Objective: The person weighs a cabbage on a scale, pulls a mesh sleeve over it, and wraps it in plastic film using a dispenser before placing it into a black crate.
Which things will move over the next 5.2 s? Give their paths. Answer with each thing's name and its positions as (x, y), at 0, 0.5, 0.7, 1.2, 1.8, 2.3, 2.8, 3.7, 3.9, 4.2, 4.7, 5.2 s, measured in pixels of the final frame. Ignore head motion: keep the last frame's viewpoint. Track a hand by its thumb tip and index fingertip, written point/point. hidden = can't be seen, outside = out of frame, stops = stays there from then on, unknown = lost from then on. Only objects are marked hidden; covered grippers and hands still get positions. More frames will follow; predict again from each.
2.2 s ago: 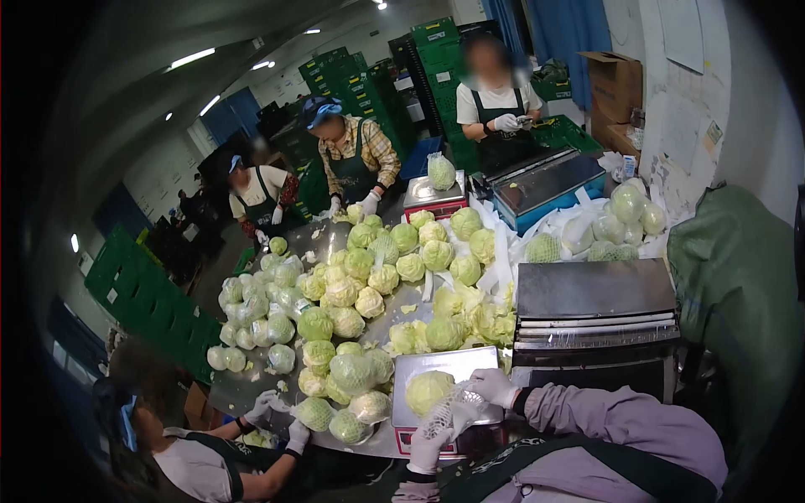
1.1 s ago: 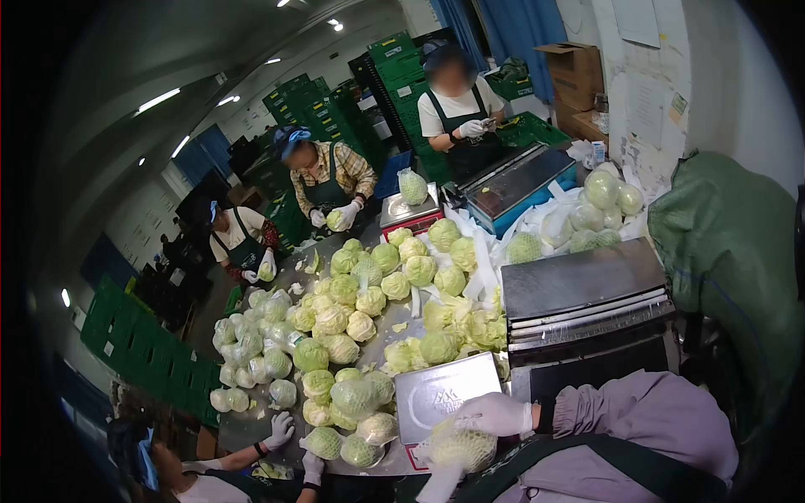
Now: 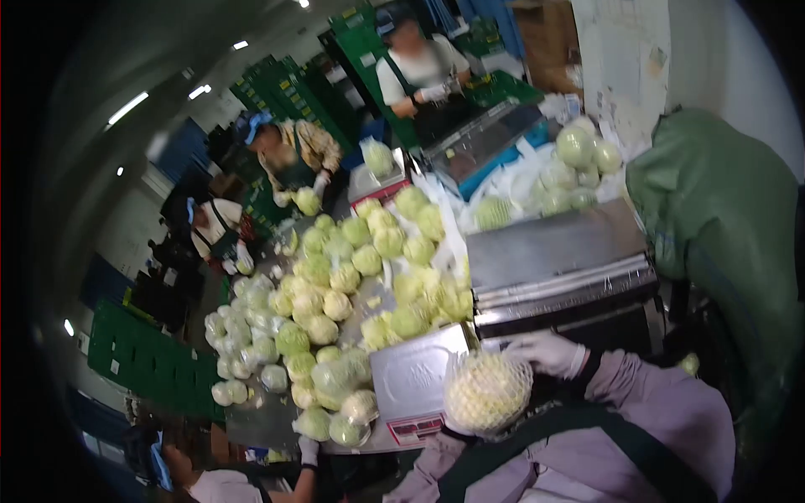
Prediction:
pale yellow cabbage: (487, 392) (544, 311) (556, 242) (554, 251) (552, 250) (552, 250) (573, 271) (564, 387) (565, 392) (578, 387) (579, 384) (580, 162)
white foam mesh sleeve: (487, 391) (539, 316) (552, 250) (552, 259) (552, 255) (552, 255) (574, 277) (564, 389) (565, 393) (578, 388) (578, 385) (581, 162)
sheet of clear plastic film: hidden hidden hidden hidden (561, 293) (547, 216) (567, 262) (568, 384) (565, 389) (578, 387) (579, 383) (578, 161)
left hand: (462, 369)/(489, 358) (500, 285)/(531, 278) (535, 228)/(539, 227) (547, 256)/(523, 242) (517, 299)/(523, 297) (505, 235)/(513, 204) (562, 279)/(562, 264) (496, 397)/(498, 401) (543, 400)/(545, 402) (560, 363)/(568, 363) (552, 343)/(583, 352) (488, 313)/(506, 306)
right hand: (510, 353)/(499, 355) (586, 292)/(560, 288) (586, 217)/(575, 216) (586, 258)/(584, 227) (618, 275)/(618, 275) (586, 200)/(565, 180) (600, 271)/(575, 261) (628, 367)/(629, 370) (581, 378)/(572, 386) (566, 384)/(556, 382) (607, 334)/(586, 332) (596, 137)/(575, 149)

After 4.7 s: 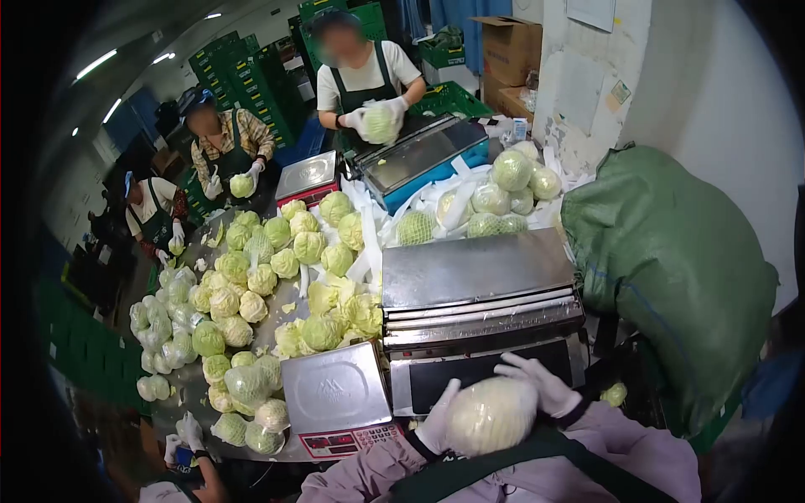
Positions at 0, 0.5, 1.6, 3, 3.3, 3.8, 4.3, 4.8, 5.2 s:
pale yellow cabbage: (491, 416) (514, 189) (498, 200) hidden (499, 199) stops
white foam mesh sleeve: (491, 416) (515, 189) (499, 200) hidden (499, 199) stops
light green cabbage: (321, 331) (321, 331) (294, 324) (320, 390) (320, 390) (320, 390) (320, 386) (304, 395) (302, 397)
small light green cabbage: (337, 258) (337, 258) (337, 258) (346, 262) (318, 252) (307, 300) (361, 393) (343, 399) (357, 399)
sheet of clear plastic film: (491, 416) (513, 188) (496, 200) hidden (499, 199) stops
left hand: (459, 378)/(494, 387) (391, 341)/(414, 333) (297, 319)/(277, 318) (298, 476)/(275, 471) (289, 455)/(271, 448) (273, 446)/(255, 439) (325, 404)/(286, 377) (311, 407)/(273, 386) (306, 409)/(271, 395)
right hand: (521, 373)/(499, 367) (535, 166)/(510, 175) (504, 180)/(519, 163) (329, 251)/(333, 248) (308, 240)/(313, 246) (284, 298)/(290, 290) (351, 412)/(337, 375) (324, 414)/(312, 391) (337, 292)/(347, 276)

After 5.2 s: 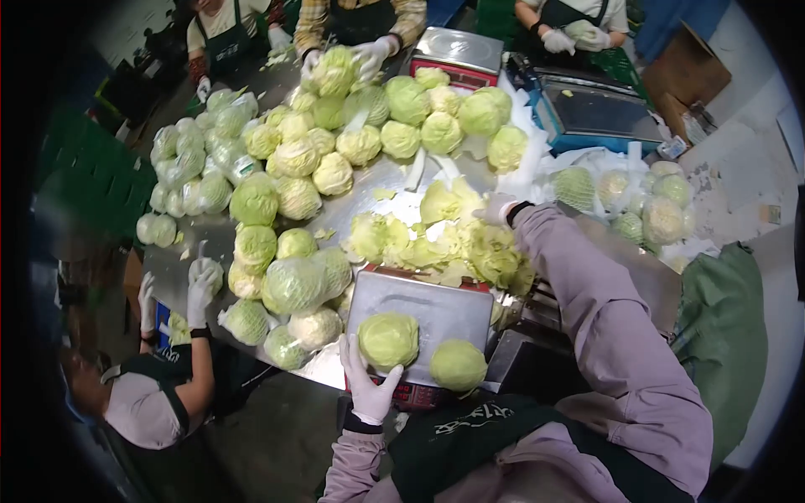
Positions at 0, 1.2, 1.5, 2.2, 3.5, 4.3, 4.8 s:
small light green cabbage: (458, 365) (458, 365) (458, 365) (457, 361) (475, 418) (455, 357) (454, 351)
white foam mesh sleeve: hidden (533, 448) (548, 390) (458, 360) (475, 410) (458, 353) (457, 345)
left hand: (399, 369)/(352, 336) (511, 435)/(500, 411) (493, 425)/(502, 424) (455, 380)/(454, 365) (424, 420)/(451, 402) (454, 348)/(462, 325) (452, 346)/(443, 320)
right hand: (472, 214)/(486, 197) (506, 429)/(505, 421) (541, 395)/(518, 394) (480, 349)/(471, 337) (496, 370)/(489, 373) (489, 257)/(482, 240) (502, 120)/(503, 115)

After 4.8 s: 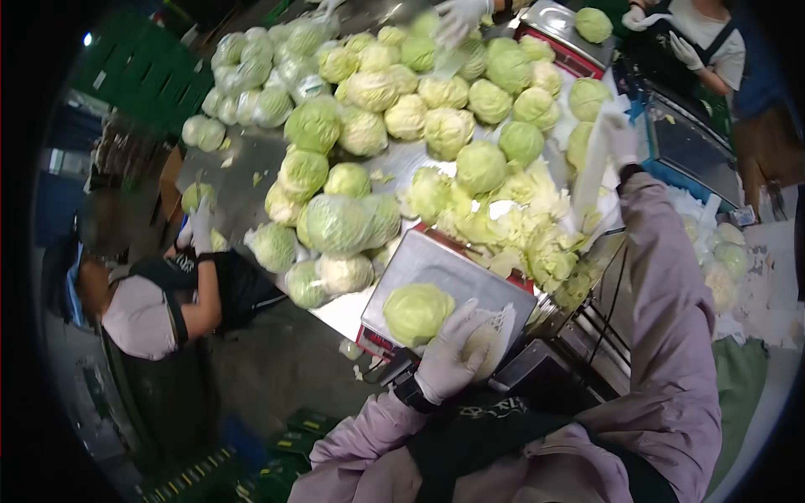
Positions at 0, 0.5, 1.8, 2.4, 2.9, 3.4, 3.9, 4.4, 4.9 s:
light green cabbage: (418, 313) (418, 313) (383, 355) (497, 441) (670, 377) (660, 349) stops
small light green cabbage: (481, 345) (473, 344) (473, 344) (442, 372) (490, 296) (678, 295) (683, 302) (689, 305) (689, 305)
white foam mesh sleeve: (485, 340) (472, 348) (472, 348) (449, 366) (490, 295) (676, 295) (682, 301) stops
white foam mesh sleeve: (591, 170) (554, 451) (387, 370) (491, 438) (670, 382) (659, 349) stops
sheet of clear plastic film: hidden hidden hidden hidden hidden hidden hidden (651, 383) (637, 420)
left hand: (486, 348)/(487, 318) (495, 423)/(494, 384) (350, 350)/(392, 333) (444, 412)/(438, 383) (489, 312)/(503, 286) (704, 305)/(701, 273) (698, 313)/(697, 280) (620, 341)/(641, 346) (607, 405)/(604, 402)
right hand: (603, 121)/(605, 116) (533, 386)/(533, 376) (395, 367)/(407, 354) (538, 408)/(489, 407) (696, 392)/(682, 365) (682, 360)/(673, 347) (701, 325)/(711, 311) (672, 409)/(671, 402) (645, 451)/(643, 450)

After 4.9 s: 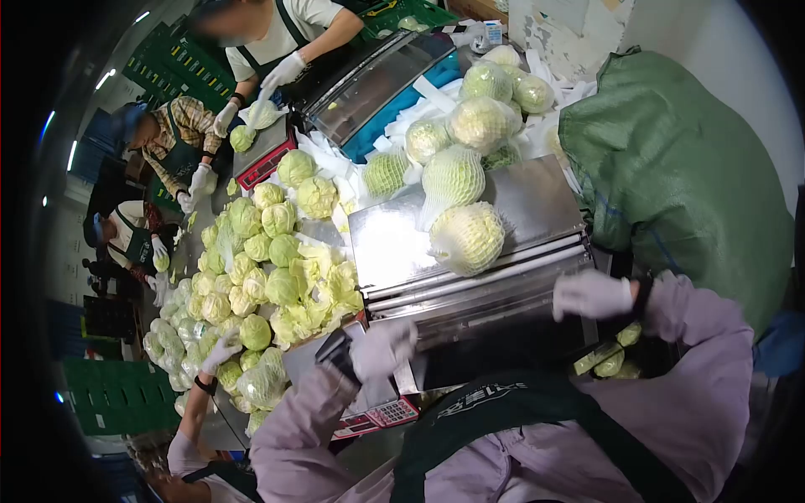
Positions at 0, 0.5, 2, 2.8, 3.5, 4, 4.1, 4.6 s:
light green cabbage: (467, 238) (467, 238) (462, 222) (496, 393) (490, 405) (508, 404) (500, 426) (485, 477)
small light green cabbage: (453, 177) (453, 177) (445, 163) (464, 368) (468, 362) (486, 351) (486, 364) (542, 495)
white foam mesh sleeve: (452, 181) (452, 181) (445, 164) (469, 366) (468, 362) (489, 353) (489, 366) (543, 493)
white foam mesh sleeve: (467, 238) (467, 238) (462, 223) (496, 393) (490, 404) (509, 403) (500, 425) (486, 475)
sheet of clear plastic film: (484, 314) (453, 187) (441, 176) (477, 386) (481, 394) (505, 389) (505, 403) (508, 502)
left hand: (414, 343)/(411, 344) (393, 192)/(404, 173) (435, 219)/(420, 168) (415, 419)/(451, 419) (408, 396)/(418, 406) (502, 381)/(520, 373) (500, 393)/(521, 377) (516, 442)/(533, 435)
right hand: (563, 312)/(562, 313) (498, 155)/(475, 138) (492, 196)/(474, 155) (578, 356)/(541, 377) (569, 361)/(565, 370) (601, 364)/(592, 372) (635, 387)/(619, 391) (521, 491)/(522, 485)

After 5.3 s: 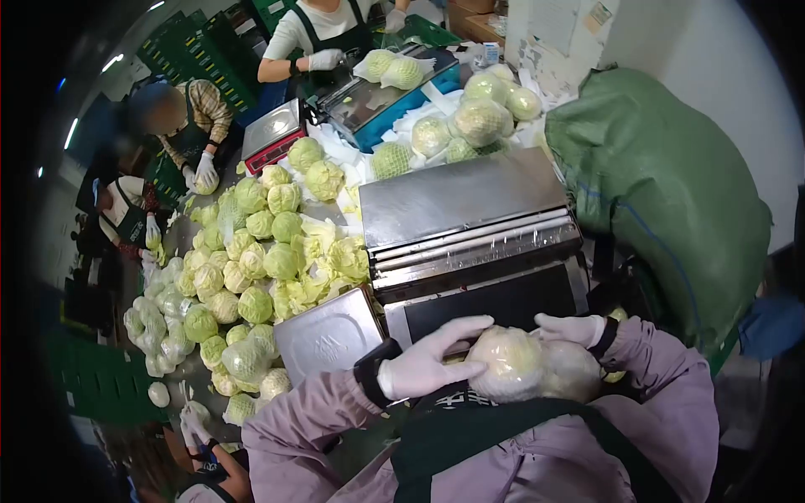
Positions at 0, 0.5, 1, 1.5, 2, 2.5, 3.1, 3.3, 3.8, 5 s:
light green cabbage: (506, 363) (469, 194) hidden hidden hidden hidden hidden hidden hidden hidden
small light green cabbage: (566, 372) (433, 151) (441, 122) (426, 117) stops
white foam mesh sleeve: (566, 372) (433, 151) (441, 122) (426, 117) stops
white foam mesh sleeve: (506, 363) (469, 194) hidden hidden hidden hidden hidden hidden hidden hidden
green cabbage in mesh sleeve: (391, 160) (391, 160) (391, 160) (391, 160) (380, 168) (378, 170) (353, 128) (333, 125) (306, 307) (328, 345)
sheet of clear plastic film: (533, 366) (455, 179) (442, 124) (430, 119) stops
left hand: (481, 370)/(493, 327) (297, 305)/(275, 242) (366, 206)/(339, 140) (385, 216)/(357, 153) (360, 218)/(331, 165) (350, 208)/(325, 163) (360, 216)/(332, 166) (371, 247)/(332, 184) (368, 426)/(299, 356) (339, 502)/(276, 455)
right hand: (529, 335)/(513, 351) (448, 149)/(435, 156) (419, 104)/(427, 91) (404, 91)/(402, 83) (373, 176)/(375, 152) (366, 168)/(368, 168) (360, 108)/(347, 118) (343, 100)/(327, 109) (301, 277)/(295, 291) (356, 316)/(356, 296)

